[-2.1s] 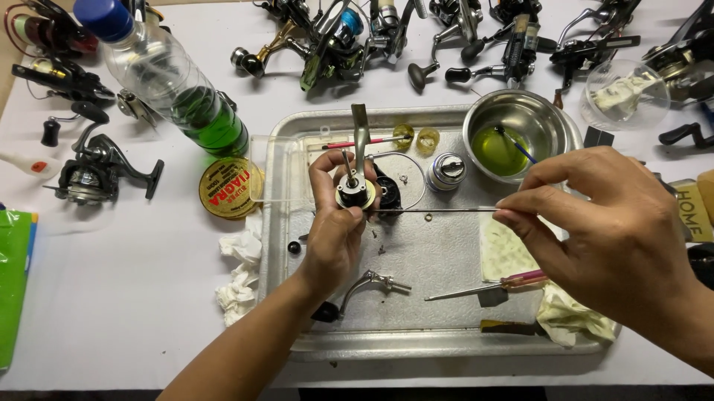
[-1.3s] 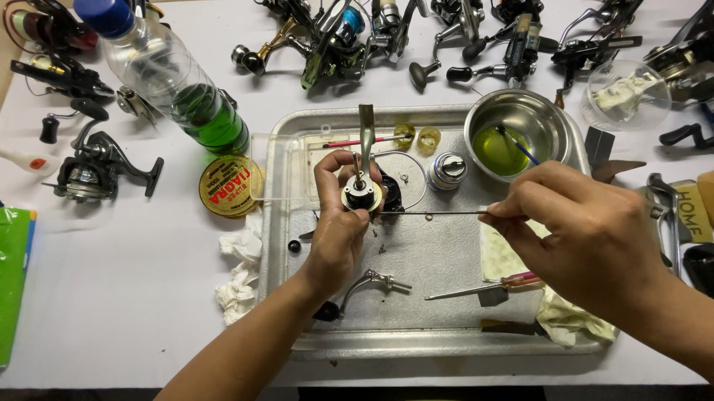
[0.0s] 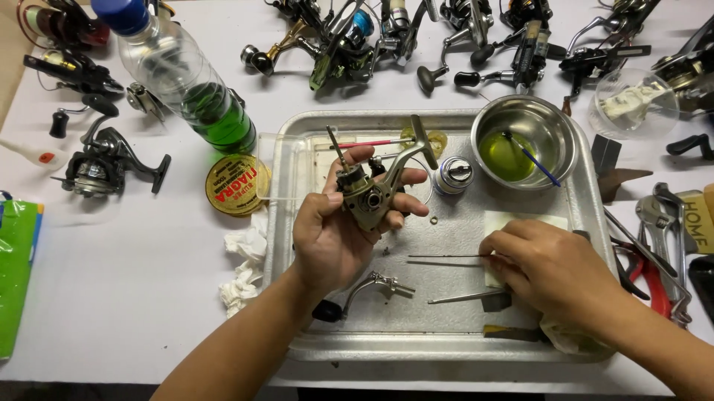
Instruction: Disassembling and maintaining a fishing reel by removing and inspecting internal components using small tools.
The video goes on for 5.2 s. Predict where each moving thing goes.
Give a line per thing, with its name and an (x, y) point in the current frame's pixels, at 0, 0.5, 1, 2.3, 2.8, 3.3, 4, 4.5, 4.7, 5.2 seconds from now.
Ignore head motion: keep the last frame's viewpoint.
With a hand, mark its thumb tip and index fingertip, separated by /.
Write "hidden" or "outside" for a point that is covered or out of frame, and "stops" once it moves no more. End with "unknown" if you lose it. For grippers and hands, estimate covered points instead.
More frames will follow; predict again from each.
silver fishing reel body: (371, 195) (374, 196) (381, 193) (420, 254) (412, 239) stops
screwdriver with clear yellow handle: (469, 256) (469, 263) (448, 261) stops
left hand: (345, 200)/(374, 157) (350, 203)/(377, 157) (363, 203)/(381, 152) (422, 227)/(416, 234) (425, 261)/(404, 227) (424, 263)/(406, 227) stops
right hand: (487, 263)/(488, 254) (487, 267)/(487, 261) (455, 247)/(458, 233) (448, 237)/(449, 227) (448, 235)/(454, 222) (452, 235)/(453, 222) (447, 239)/(448, 230) (443, 234)/(448, 235) stops

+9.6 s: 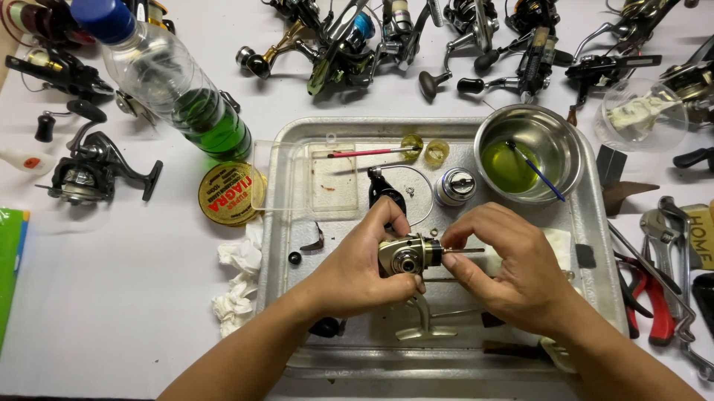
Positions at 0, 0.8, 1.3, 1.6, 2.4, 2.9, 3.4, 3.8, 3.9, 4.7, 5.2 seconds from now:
silver fishing reel body: (407, 260) (415, 247) (422, 231) (390, 216) (389, 207) (387, 206) (405, 203) (407, 205) (402, 206) (396, 210) (396, 210)
screwdriver with red handle: hidden (494, 306) (494, 306) (494, 306) (494, 306) (496, 309) (501, 302) (504, 303) (497, 303) (474, 307) (465, 302)
crumpled stained tissue: (558, 354) (558, 354) (558, 354) (558, 354) (560, 340) (567, 358) stops
left hand: (419, 283)/(404, 240) (403, 218)/(442, 219) (403, 225)/(434, 207) (378, 214)/(397, 191) (372, 195)/(402, 199) (373, 199)/(388, 199) (372, 203)/(409, 181) (380, 206)/(399, 188) (378, 208)/(394, 195) (380, 211)/(380, 196) (381, 214)/(380, 197)
right hand: (445, 256)/(448, 249) (494, 204)/(472, 201) (536, 189)/(513, 187) (510, 238)/(509, 220) (571, 343)/(574, 340) (554, 318)/(548, 302) (515, 310)/(519, 294) (527, 333)/(516, 310) (521, 333)/(510, 314) (486, 321)/(484, 309) (478, 320)/(478, 311)

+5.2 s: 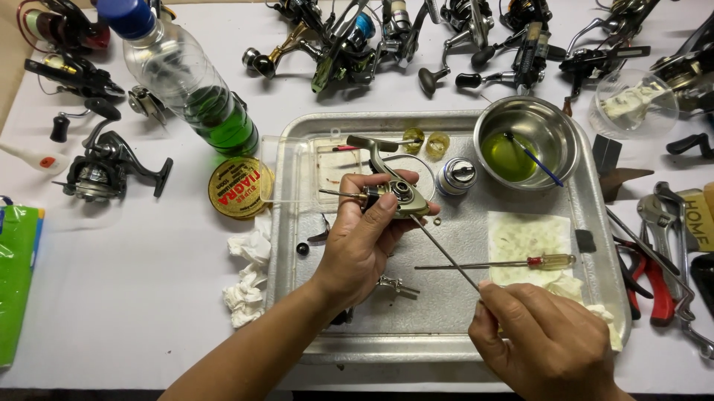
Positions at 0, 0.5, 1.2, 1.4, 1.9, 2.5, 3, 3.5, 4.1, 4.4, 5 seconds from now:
silver fishing reel body: (402, 195) (398, 196) (401, 198) (399, 196) (394, 205) (394, 208) (394, 208) (388, 210) (398, 221) (379, 244) (383, 261)
screwdriver with red handle: (471, 281) (476, 277) (480, 276) (482, 276) (497, 288) (497, 283) (497, 282) (500, 285) (542, 261) (538, 263) (512, 273)
left hand: (388, 199)/(386, 184) (386, 199)/(382, 182) (386, 202)/(386, 186) (382, 197)/(384, 183) (353, 182)/(401, 190) (352, 181)/(405, 197) (353, 181)/(404, 197) (348, 176)/(405, 196) (364, 182)/(411, 210) (370, 192)/(401, 238) (383, 211)/(405, 252)
right hand: (484, 298)/(484, 289) (488, 297)/(487, 283) (499, 298)/(494, 277) (496, 296)/(498, 278) (516, 305)/(520, 290) (513, 298)/(520, 285) (503, 292)/(521, 285) (507, 302)/(523, 285) (562, 279)/(569, 258) (558, 278)/(568, 259) (524, 280)/(532, 264)

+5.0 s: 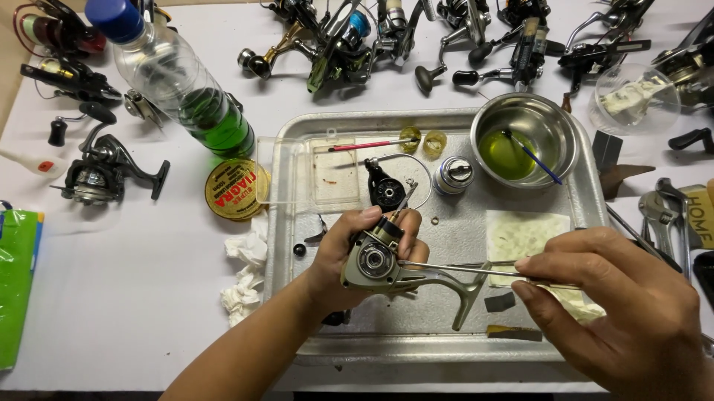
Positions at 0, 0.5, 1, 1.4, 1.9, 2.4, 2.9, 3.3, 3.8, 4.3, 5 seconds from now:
silver fishing reel body: (377, 263) (392, 234) (405, 219) (419, 236) (413, 229) (413, 220) (394, 212) (394, 217) (413, 255) (426, 240) (424, 238)
screwdriver with red handle: (508, 274) (565, 233) (537, 274) (547, 262) (565, 239) stops
reel side cover plate: hidden hidden hidden hidden (422, 237) (424, 228) (480, 247) (467, 241) (460, 218) stops
left hand: (377, 212)/(399, 253) (372, 187)/(408, 220) (384, 228)/(406, 206) (404, 257)/(416, 214) (403, 229)/(411, 214) (405, 220)/(412, 207) (364, 197)/(386, 195) (365, 194)/(389, 194) (394, 216)/(411, 221) (395, 221)/(410, 223) (400, 218)/(404, 215)
right hand: (519, 281)/(528, 265) (588, 248)/(590, 235) (554, 289)/(544, 264) (447, 289)/(452, 217) (411, 246)/(418, 218) (418, 246)/(420, 219) (476, 263)/(476, 238) (464, 254)/(460, 230) (492, 198)/(462, 184) (499, 205)/(488, 194) (499, 211)/(490, 200)

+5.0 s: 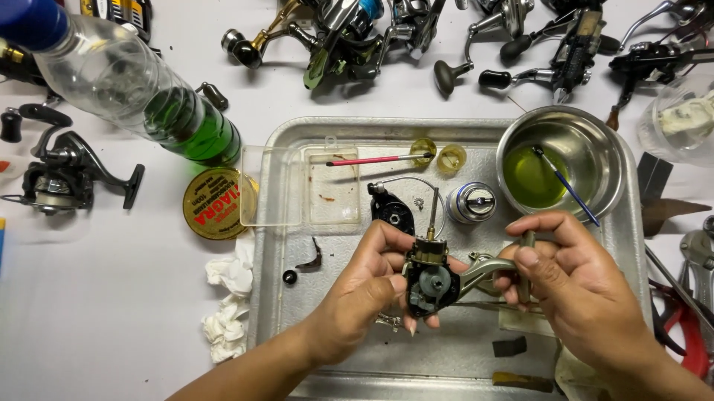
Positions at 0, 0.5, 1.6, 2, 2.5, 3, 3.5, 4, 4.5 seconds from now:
silver fishing reel body: (433, 283) (419, 276) (428, 302) (427, 299) (427, 301) (428, 301) (429, 303) stops
left hand: (408, 278)/(412, 262) (424, 291)/(407, 254) (441, 316)/(428, 286) (438, 314)/(429, 283) (436, 315)/(430, 283) (436, 316)/(432, 284) (439, 317)/(432, 284) (437, 319)/(432, 286) (438, 323)/(432, 287)
right hand: (523, 252)/(512, 233) (511, 272)/(510, 249) (471, 300)/(474, 285) (474, 302)/(475, 292) (477, 301)/(471, 294) (477, 301)/(475, 300) (477, 304)/(475, 302) stops

